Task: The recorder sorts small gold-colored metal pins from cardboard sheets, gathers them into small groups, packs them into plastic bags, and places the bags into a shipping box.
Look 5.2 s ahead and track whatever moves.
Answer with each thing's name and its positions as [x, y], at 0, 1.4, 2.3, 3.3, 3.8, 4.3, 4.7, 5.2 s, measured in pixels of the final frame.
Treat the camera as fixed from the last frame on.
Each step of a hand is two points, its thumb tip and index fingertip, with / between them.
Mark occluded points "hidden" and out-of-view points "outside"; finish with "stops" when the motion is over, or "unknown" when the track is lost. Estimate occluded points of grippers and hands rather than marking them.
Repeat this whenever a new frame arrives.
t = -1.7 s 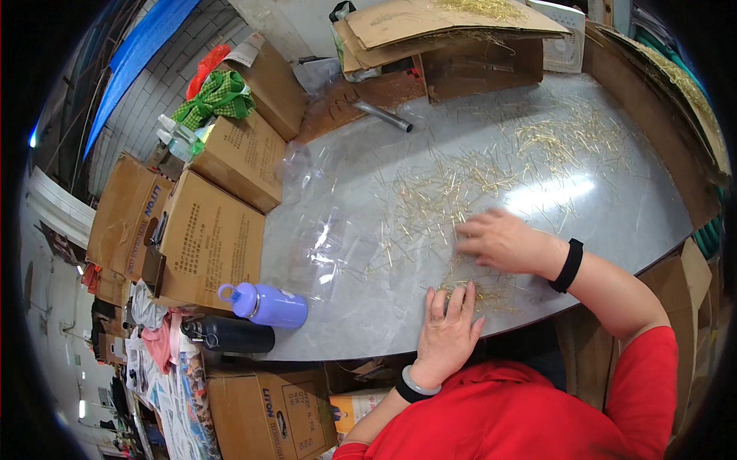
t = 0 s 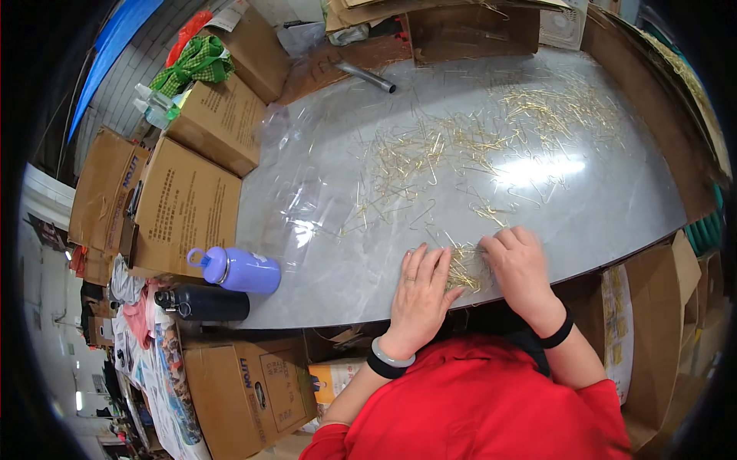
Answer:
bunch of gold metal pins: [462, 267] [440, 272] [465, 274] [447, 273] [459, 270] [478, 265] [478, 265] [472, 270]
left hand: [459, 292]/[447, 249] [431, 296]/[413, 251] [462, 294]/[457, 256] [443, 297]/[437, 262] [458, 290]/[451, 247] [465, 293]/[457, 248] [456, 281]/[464, 250] [453, 286]/[463, 250]
right hand: [498, 258]/[486, 241] [455, 292]/[453, 249] [497, 265]/[490, 245] [461, 288]/[451, 255] [471, 280]/[459, 248] [490, 388]/[479, 373] [516, 419]/[494, 390] [499, 275]/[493, 265]

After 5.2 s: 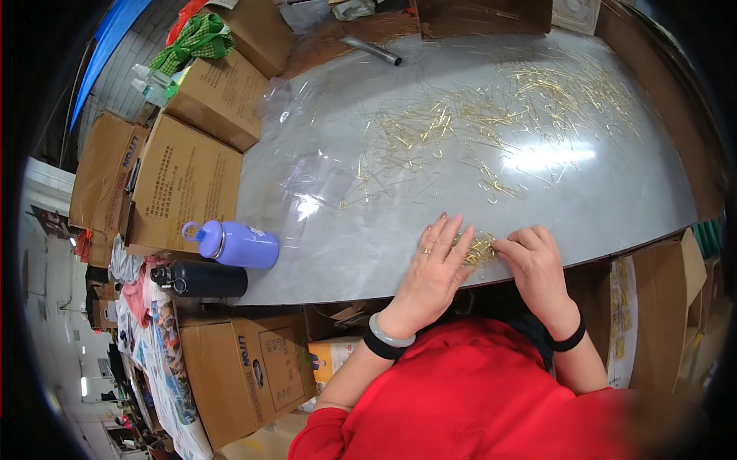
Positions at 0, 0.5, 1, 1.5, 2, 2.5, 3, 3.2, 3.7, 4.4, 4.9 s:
bunch of gold metal pins: [478, 248] [475, 248] [475, 248] [475, 248] [475, 248] [477, 248] [468, 252] [462, 246] [441, 253] [471, 241] [467, 247]
left hand: [458, 265]/[470, 227] [468, 267]/[467, 228] [475, 268]/[472, 230] [479, 266]/[475, 230] unknown
right hand: [507, 256]/[500, 245] [565, 316]/[580, 312] outside unknown

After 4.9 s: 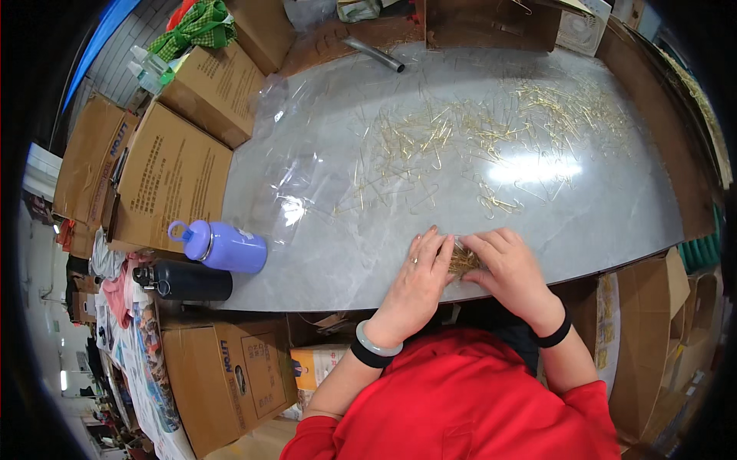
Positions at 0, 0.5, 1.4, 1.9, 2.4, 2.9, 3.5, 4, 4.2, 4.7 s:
bunch of gold metal pins: [463, 260] [451, 267] [447, 263] [451, 260] [455, 254] [457, 254] [456, 256] [459, 256] [457, 255] [433, 291]
small clear plastic package: hidden hidden hidden hidden hidden [282, 206] [299, 198] [420, 272] [435, 323] [434, 318]
left hand: [448, 276]/[452, 236] [445, 277]/[445, 229] [441, 281]/[441, 232] [452, 281]/[447, 243] [417, 260]/[407, 236] [325, 193]/[323, 209] [327, 190]/[317, 196] [413, 257]/[418, 264] [417, 335]/[411, 341] [430, 328]/[422, 302]
right hand: [471, 274]/[469, 238] [459, 283]/[451, 244] [469, 273]/[454, 244] [475, 272]/[459, 242] [483, 265]/[469, 237] [488, 261]/[471, 240] [485, 262]/[471, 242] [487, 263]/[472, 240] [484, 265]/[468, 243] [462, 298]/[444, 277]

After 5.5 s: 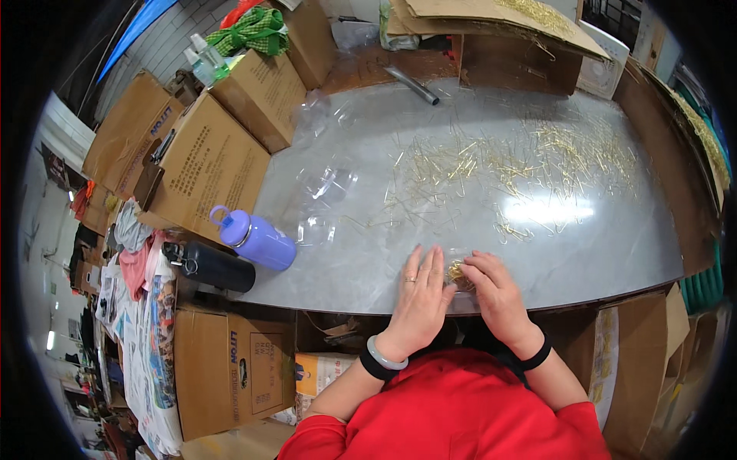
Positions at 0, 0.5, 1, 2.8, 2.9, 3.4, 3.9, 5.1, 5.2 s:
bunch of gold metal pins: [457, 274] [469, 275] [482, 280] [469, 279] [474, 279] [471, 281] [478, 274] [469, 282] [468, 284]
small clear plastic package: [459, 282] [470, 277] [483, 280] [470, 279] [475, 278] [473, 280] [479, 274] [471, 280] [471, 282]
left hand: [450, 288]/[438, 250] [458, 295]/[443, 250] [471, 297]/[472, 258] [465, 295]/[462, 262] [464, 295]/[462, 264] [461, 295]/[461, 265] [462, 303]/[445, 260] [469, 306]/[463, 265] [469, 306]/[463, 268]
right hand: [476, 284]/[465, 265] [496, 282]/[493, 253] [504, 291]/[509, 266] [486, 277]/[489, 270] [490, 279]/[490, 266] [484, 272]/[482, 260] [504, 283]/[507, 274] [489, 275]/[492, 272] [487, 285]/[491, 283]

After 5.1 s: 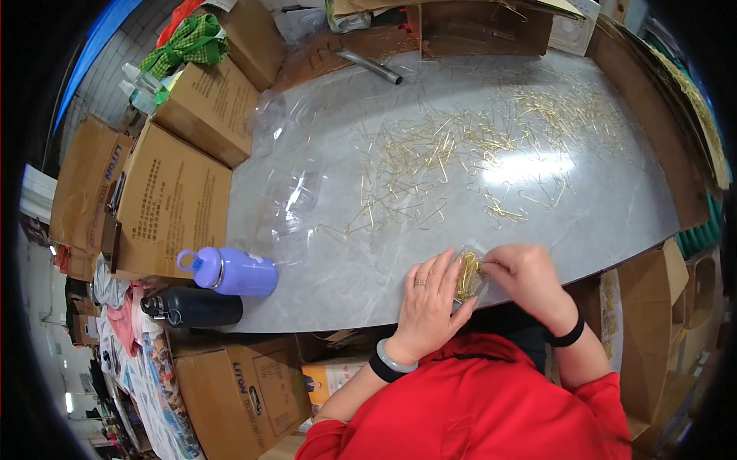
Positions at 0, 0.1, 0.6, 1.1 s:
right hand: [488, 266]/[490, 262] [486, 276]/[489, 273] [494, 248]/[497, 243] [473, 272]/[472, 263]

